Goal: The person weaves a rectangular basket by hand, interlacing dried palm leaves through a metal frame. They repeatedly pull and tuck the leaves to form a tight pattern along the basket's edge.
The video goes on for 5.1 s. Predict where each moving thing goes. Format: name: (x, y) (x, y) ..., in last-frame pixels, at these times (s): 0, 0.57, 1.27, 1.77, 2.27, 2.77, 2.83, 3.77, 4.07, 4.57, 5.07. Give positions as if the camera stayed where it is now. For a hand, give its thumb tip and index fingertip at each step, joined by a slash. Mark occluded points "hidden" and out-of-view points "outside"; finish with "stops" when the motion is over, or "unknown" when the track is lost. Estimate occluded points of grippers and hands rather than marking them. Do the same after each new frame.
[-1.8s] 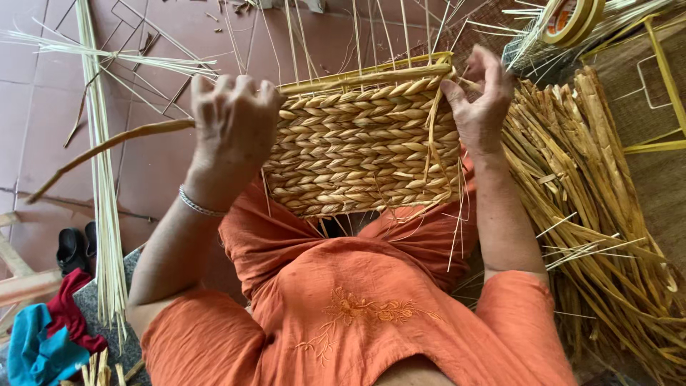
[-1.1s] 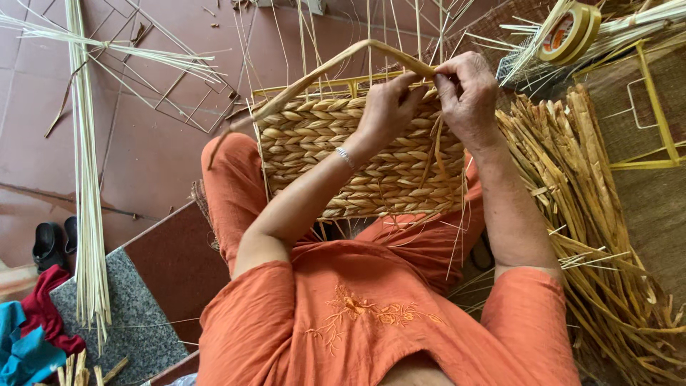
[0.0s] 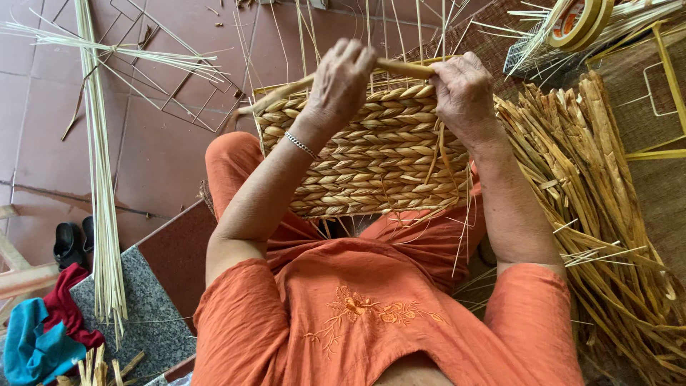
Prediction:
pale dried palm leaf strip: (327, 75) (327, 105) (333, 128) (346, 142) (354, 140) (339, 106) (340, 104) (318, 110) (314, 122) (325, 133) (314, 136)
short tapered dried palm leaf strip: (439, 145) (439, 145) (439, 145) (439, 145) (439, 145) (439, 145) (439, 145) (460, 86) (465, 61) (443, 56) (404, 87)
left hand: (369, 60)/(370, 60) (392, 62)/(386, 52) (408, 100)/(412, 88) (429, 105)/(431, 80) (423, 87)/(419, 87) (341, 110)/(330, 111) (336, 116)/(325, 114) (430, 60)/(436, 39) (451, 48)/(442, 43) (435, 112)/(443, 87) (381, 102)/(402, 88)
right hand: (431, 69)/(432, 69) (426, 76)/(429, 73) (426, 75)/(432, 76) (420, 79)/(431, 80) (428, 78)/(429, 78) (463, 66)/(472, 55) (462, 65)/(476, 54) (454, 73)/(452, 67) (466, 71)/(457, 70) (453, 77)/(451, 77) (458, 63)/(456, 59)

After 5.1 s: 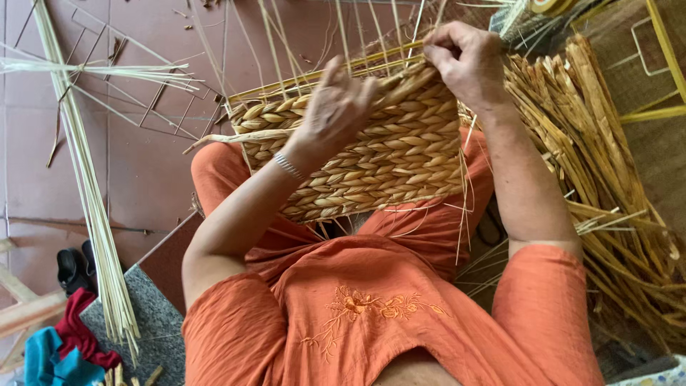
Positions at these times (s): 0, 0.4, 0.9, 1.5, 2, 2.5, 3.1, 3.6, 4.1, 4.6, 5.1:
woven rectangular basket with yellow metal frame: (349, 137) (344, 124) stops
pale dried palm leaf strip: (295, 133) (316, 108) stops
long golden dried palm leaf strip: hidden hidden hidden (449, 133) (408, 156) (370, 175) (327, 177) (331, 159) (323, 186) (315, 162) (309, 158)
left hand: (358, 91)/(377, 75) (238, 101)/(237, 112) (248, 89)/(255, 76) (346, 94)/(356, 94) (254, 99)/(282, 99) (147, 104)/(161, 101) (151, 111)/(161, 111) (130, 118)/(142, 112) (177, 150)/(149, 138) (251, 193)/(229, 176) (271, 188)/(273, 185)
right hand: (432, 43)/(430, 40) (487, 35)/(487, 35) (547, 82)/(546, 89) (374, 117)/(367, 111) (291, 122)/(304, 124) (269, 172)/(286, 170) (294, 189)/(307, 188) (331, 171)/(339, 163) (292, 176)/(284, 172) (313, 161)/(306, 157) (302, 167)/(297, 165)

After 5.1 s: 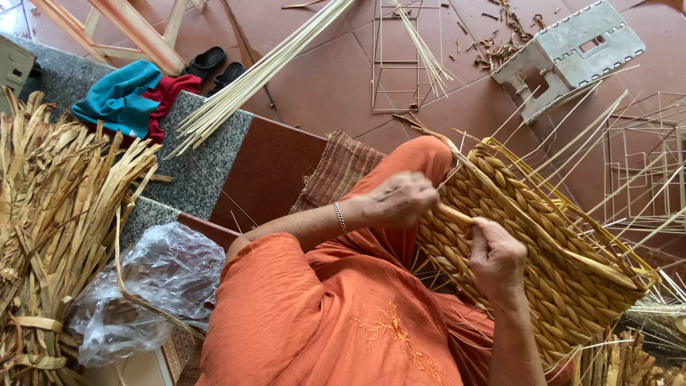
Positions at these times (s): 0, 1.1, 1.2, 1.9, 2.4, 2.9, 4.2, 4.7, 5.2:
woven rectangular basket with yellow metal frame: (531, 247) (531, 247) (531, 247) (531, 247) (531, 247) (531, 247) (503, 274) (513, 264) (507, 264)
long golden dried palm leaf strip: (482, 231) (456, 242) (453, 240) (455, 245) (491, 202) (469, 202) hidden (496, 151) (494, 154)
left hand: (433, 205)/(434, 205) (445, 231)/(444, 232) (440, 233)/(445, 233) (447, 246)/(451, 242) (456, 178)/(457, 164) (462, 177)/(474, 167) unknown
right hand: (470, 227)/(467, 221) (450, 241)/(451, 233) (451, 242)/(452, 234) (459, 243)/(460, 239) (497, 225)/(502, 211) (472, 217)/(476, 211) (643, 329)/(644, 326) (634, 320)/(636, 323) (641, 309)/(642, 311)

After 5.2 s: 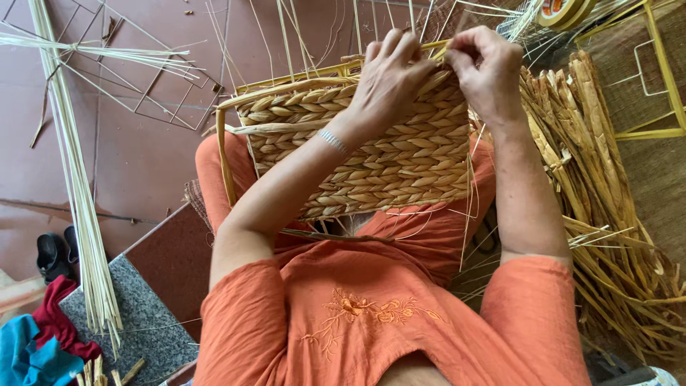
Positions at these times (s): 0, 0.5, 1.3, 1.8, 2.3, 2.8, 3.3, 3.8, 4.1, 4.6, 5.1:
pale dried palm leaf strip: (311, 127) (335, 81) (329, 98) (284, 116) (310, 117) (281, 93) (312, 93) (330, 88) (314, 96) (311, 109) (294, 138)
long golden dried palm leaf strip: (236, 101) (234, 104) (254, 95) (253, 120) (237, 153) (252, 167) (255, 167) (249, 133) (237, 68) (243, 71) (233, 61)
left hand: (421, 85)/(425, 69) (316, 61)/(321, 60) (392, 38)/(401, 49) (345, 77)/(343, 67) (243, 142)/(218, 125) (239, 142)/(228, 132) (328, 163)/(328, 133) (316, 117)/(320, 105) (367, 114)/(378, 110) (382, 36)/(387, 41) (369, 85)/(359, 55)
right hand: (452, 47)/(454, 48) (434, 60)/(425, 61) (431, 53)/(427, 56) (418, 65)/(421, 68) (424, 56)/(426, 64) (427, 55)/(428, 63) (413, 54)/(406, 60) (412, 90)/(404, 74) (415, 65)/(416, 62) (416, 65)/(415, 64) (408, 75)/(404, 75)

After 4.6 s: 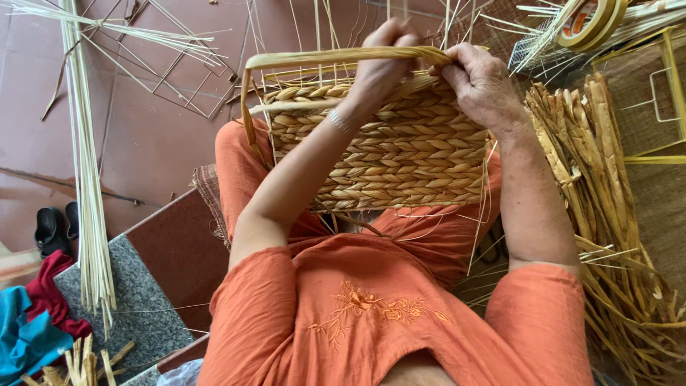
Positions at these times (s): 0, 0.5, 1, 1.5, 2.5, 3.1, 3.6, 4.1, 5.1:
pale dried palm leaf strip: (332, 104) (312, 131) (309, 132) (311, 59) (315, 90) (309, 86) (324, 92) (300, 80) (282, 84)
long golden dried palm leaf strip: (268, 60) (259, 49) (256, 54) (243, 52) (259, 36) (252, 37) (257, 116) (203, 53) (241, 95)
left hand: (411, 36)/(416, 41) (394, 85)/(387, 54) (391, 125)/(378, 94) (357, 67)/(370, 58) (377, 87)/(389, 69) (371, 82)/(387, 64) (301, 109)/(292, 107) (262, 88)/(265, 62) (356, 157)/(365, 141)
right hand: (443, 68)/(442, 67) (434, 78)/(429, 78) (431, 56)/(432, 51) (420, 75)/(415, 69) (414, 77)/(411, 78) (410, 73)/(415, 74) (420, 61)/(424, 66) (413, 59)/(412, 53) (411, 66)/(412, 69)

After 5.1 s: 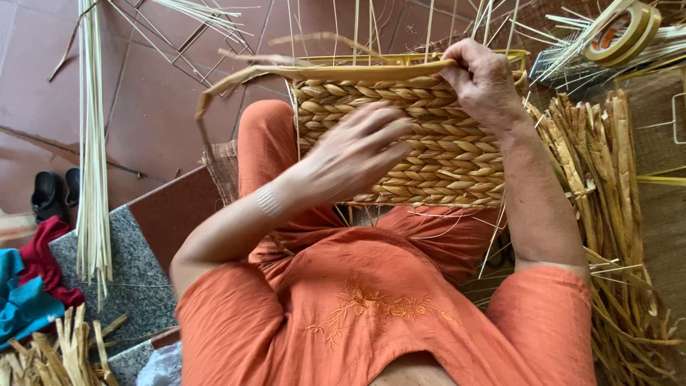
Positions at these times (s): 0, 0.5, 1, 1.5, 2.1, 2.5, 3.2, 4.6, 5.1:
woven rectangular basket with yellow metal frame: (405, 131) (409, 129) (406, 133) (411, 133) (412, 134) (416, 132) (413, 135) (422, 131) (421, 140)
pale dried palm leaf strip: (311, 64) (336, 54) (332, 105) (309, 87) (325, 90) (322, 66) (357, 70) (446, 38) (449, 69)
long golden dried palm leaf strip: (268, 71) (291, 4) (301, 54) (303, 109) (314, 113) (318, 110) (342, 81) (344, 78) (351, 85)
left hand: (382, 146)/(394, 131) (438, 16)/(422, 23) (412, 89)/(418, 85) (377, 105)/(370, 97) (285, 89)/(285, 83) (261, 104)/(275, 72) (332, 66)/(331, 56) (408, 46)/(408, 50) (406, 96)/(422, 102)
right hand: (444, 63)/(445, 65) (448, 70)/(446, 65) (429, 65)/(428, 65) (436, 61)/(439, 63) (431, 62)/(444, 57) (440, 58)/(447, 56) (412, 85)/(417, 81) (429, 111)/(435, 95) (428, 107)/(433, 97)

